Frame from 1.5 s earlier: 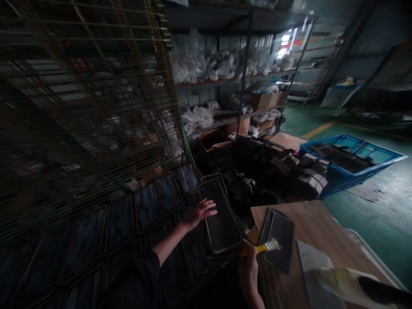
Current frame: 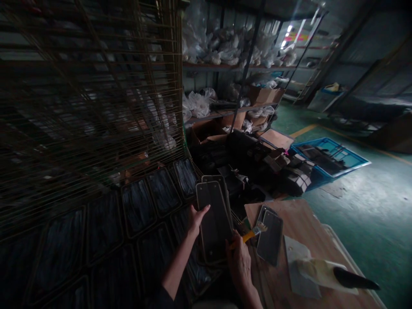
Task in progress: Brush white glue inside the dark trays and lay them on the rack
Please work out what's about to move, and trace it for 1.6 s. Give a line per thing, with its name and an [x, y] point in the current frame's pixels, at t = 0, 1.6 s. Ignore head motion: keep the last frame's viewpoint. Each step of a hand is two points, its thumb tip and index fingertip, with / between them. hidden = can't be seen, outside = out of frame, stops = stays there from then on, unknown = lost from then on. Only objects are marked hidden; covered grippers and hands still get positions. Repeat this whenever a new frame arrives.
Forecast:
yellow-handled glue brush: [254, 232] [289, 251]
dark rectangular tray: [214, 221] [210, 232]
left hand: [211, 205]/[204, 200] [210, 221]/[199, 214]
right hand: [229, 242]/[231, 240] [284, 271]/[274, 256]

